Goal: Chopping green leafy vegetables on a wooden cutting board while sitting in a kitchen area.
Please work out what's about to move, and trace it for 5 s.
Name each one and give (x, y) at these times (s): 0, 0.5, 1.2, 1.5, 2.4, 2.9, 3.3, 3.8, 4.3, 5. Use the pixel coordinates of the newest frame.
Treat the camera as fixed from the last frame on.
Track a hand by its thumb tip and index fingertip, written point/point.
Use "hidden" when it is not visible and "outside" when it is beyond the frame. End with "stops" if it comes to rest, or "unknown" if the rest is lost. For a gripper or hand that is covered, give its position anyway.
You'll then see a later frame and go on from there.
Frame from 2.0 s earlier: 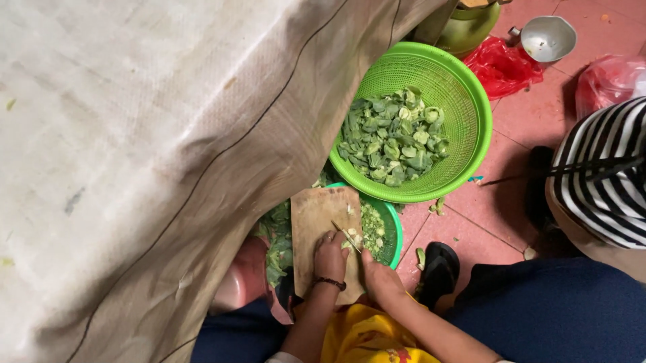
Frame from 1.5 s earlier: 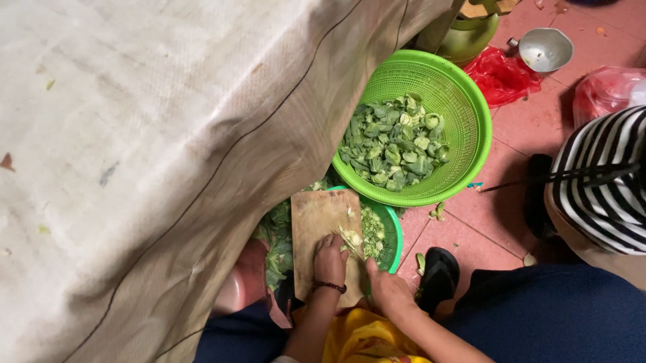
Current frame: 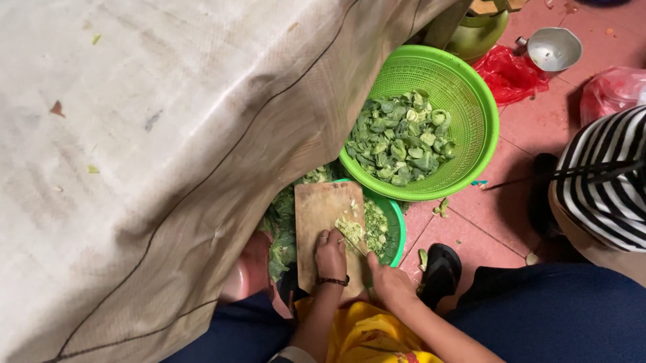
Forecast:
kitchen knife: (358, 249) (354, 243) (352, 244) (355, 252) (345, 251) (348, 261) (353, 271) (343, 254) (387, 260) (419, 241)
bunch of green vegetable leaves: (347, 233) (346, 233) (345, 231) (345, 230) (340, 228) (341, 229) (338, 231) (337, 230) (344, 229) (385, 221)
left hand: (343, 243)/(340, 236) (340, 243)/(338, 237) (334, 243)/(333, 238) (333, 242)/(331, 239) (327, 240)/(327, 239) (326, 240)/(324, 240) (322, 241)/(320, 240) (326, 241)/(323, 234) (336, 240)/(328, 218) (379, 218)/(379, 203)
right hand: (381, 274)/(375, 258) (375, 265)/(369, 250) (372, 268)/(367, 257) (367, 281)/(370, 263) (355, 275)/(358, 263) (361, 281)/(359, 273) (368, 296)/(372, 288) (357, 270)/(355, 262) (412, 287)/(409, 277) (441, 262)/(435, 252)

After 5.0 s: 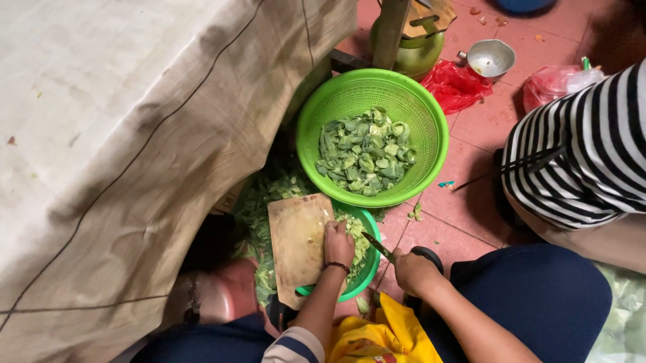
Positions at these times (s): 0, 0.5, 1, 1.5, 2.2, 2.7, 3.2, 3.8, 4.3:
kitchen knife: (384, 250) (392, 239) (392, 241) (381, 257) (393, 242) (395, 240) (396, 240) (357, 257) (345, 260)
small clump of pale green leaf pieces: hidden hidden hidden (342, 234) (345, 236) (347, 237) (339, 240) (330, 243) (324, 245)
left hand: (348, 233)/(345, 220) (354, 223)/(354, 225) (346, 236)/(347, 237) (338, 237)/(340, 227) (353, 233)/(354, 234) (349, 240)/(345, 230) (349, 240)/(351, 240) (327, 247)/(327, 237) (319, 246)/(318, 238)
right hand: (405, 267)/(401, 259) (412, 256)/(410, 253) (410, 260)/(409, 254) (392, 270)/(396, 263) (409, 260)/(409, 256) (412, 258)/(411, 253) (412, 258)/(411, 253) (369, 275)/(369, 268) (360, 277)/(359, 271)

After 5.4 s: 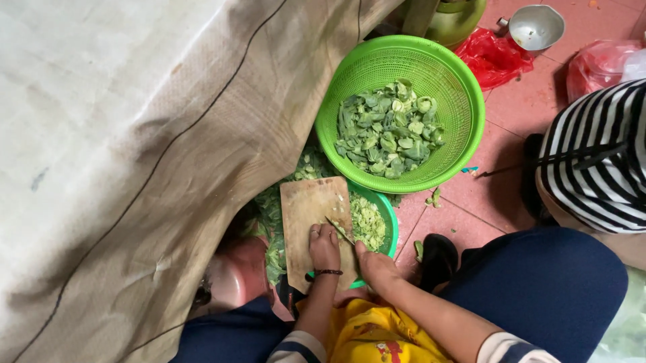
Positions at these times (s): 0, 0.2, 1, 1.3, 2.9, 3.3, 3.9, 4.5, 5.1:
kitchen knife: (348, 239) (355, 247) (358, 250) (347, 240) hidden hidden hidden (355, 241) (355, 237)
handful of green vegetable leaves: hidden hidden hidden hidden hidden hidden (378, 126) (307, 225) (327, 229)
left hand: (334, 233)/(333, 230) (334, 234)/(332, 230) (331, 232)/(330, 232) (329, 231)/(328, 232) (401, 154)/(400, 139) (399, 167)/(394, 154) (374, 112)/(380, 115) (307, 233)/(293, 222) (322, 241)/(329, 225)
right hand: (368, 260)/(365, 254) (370, 275)/(372, 261) (377, 274)/(376, 264) (367, 263)/(365, 254) unknown

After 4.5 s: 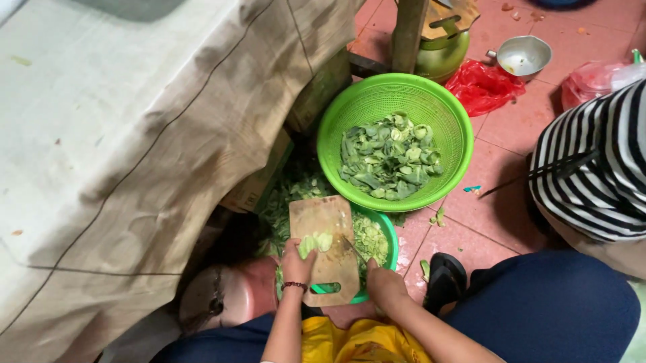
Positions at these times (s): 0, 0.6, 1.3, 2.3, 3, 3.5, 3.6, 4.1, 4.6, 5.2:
kitchen knife: (360, 255) (361, 252) (360, 255) (355, 248) (356, 251) (355, 252) (357, 253) (350, 248) (354, 253) (350, 247)
handful of green vegetable leaves: (315, 243) (332, 244) (341, 247) (340, 238) (344, 239) (342, 240) (341, 240) (336, 244) (335, 240) (338, 239)
left hand: (315, 250)/(302, 240) (328, 256)/(334, 240) (346, 257)/(339, 237) (346, 246)/(341, 236) (344, 248)/(338, 236) (341, 249)/(335, 240) (340, 248)/(334, 239) (342, 258)/(334, 245) (335, 249)/(330, 246) (336, 246)/(331, 241)
right hand: (375, 274)/(376, 268) (373, 270)/(376, 268) (370, 269)/(373, 272) (372, 269)/(370, 264) (374, 270)/(372, 264) (368, 267)/(370, 262) (371, 269)/(371, 264) (366, 267)/(364, 257) (370, 269)/(370, 264) (365, 262)/(363, 257)

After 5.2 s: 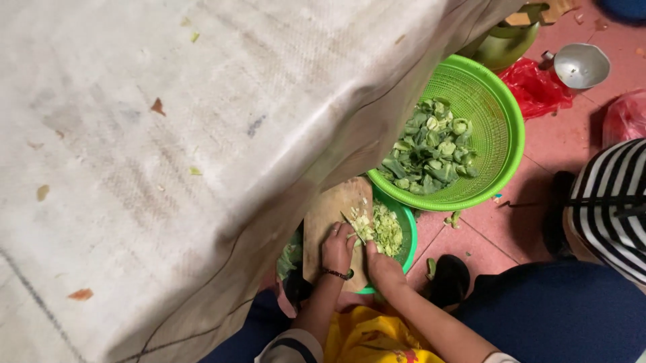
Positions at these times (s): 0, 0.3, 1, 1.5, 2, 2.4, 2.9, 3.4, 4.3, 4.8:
kitchen knife: (360, 236) (367, 245) (366, 246) (361, 243) (359, 242) (359, 239) (362, 245) (363, 245) (355, 239) (362, 250)
right hand: (375, 255)/(373, 248) (383, 270)/(381, 260) (380, 268)/(379, 262) (377, 265)/(375, 256) (377, 267)/(374, 257) (374, 260)/(370, 249) (378, 271)/(376, 259) (381, 269)/(377, 255) (370, 261)/(368, 253) (380, 273)/(379, 266)

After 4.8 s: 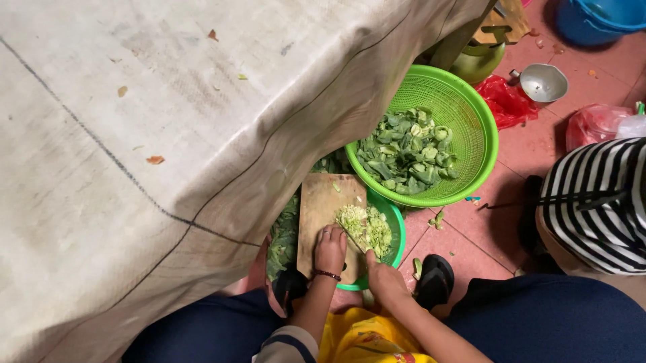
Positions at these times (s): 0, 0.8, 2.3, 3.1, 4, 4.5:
kitchen knife: (358, 247) (359, 248) (358, 259) (361, 260) (349, 258) (344, 255)
left hand: (343, 235)/(340, 230) (339, 232)/(337, 230) (339, 245)/(337, 240) (334, 237)/(334, 237) stops
right hand: (376, 268)/(375, 262) (376, 268)/(374, 260) (377, 285)/(375, 275) (375, 283)/(372, 271) (363, 281)/(361, 270) (359, 279)/(357, 267)

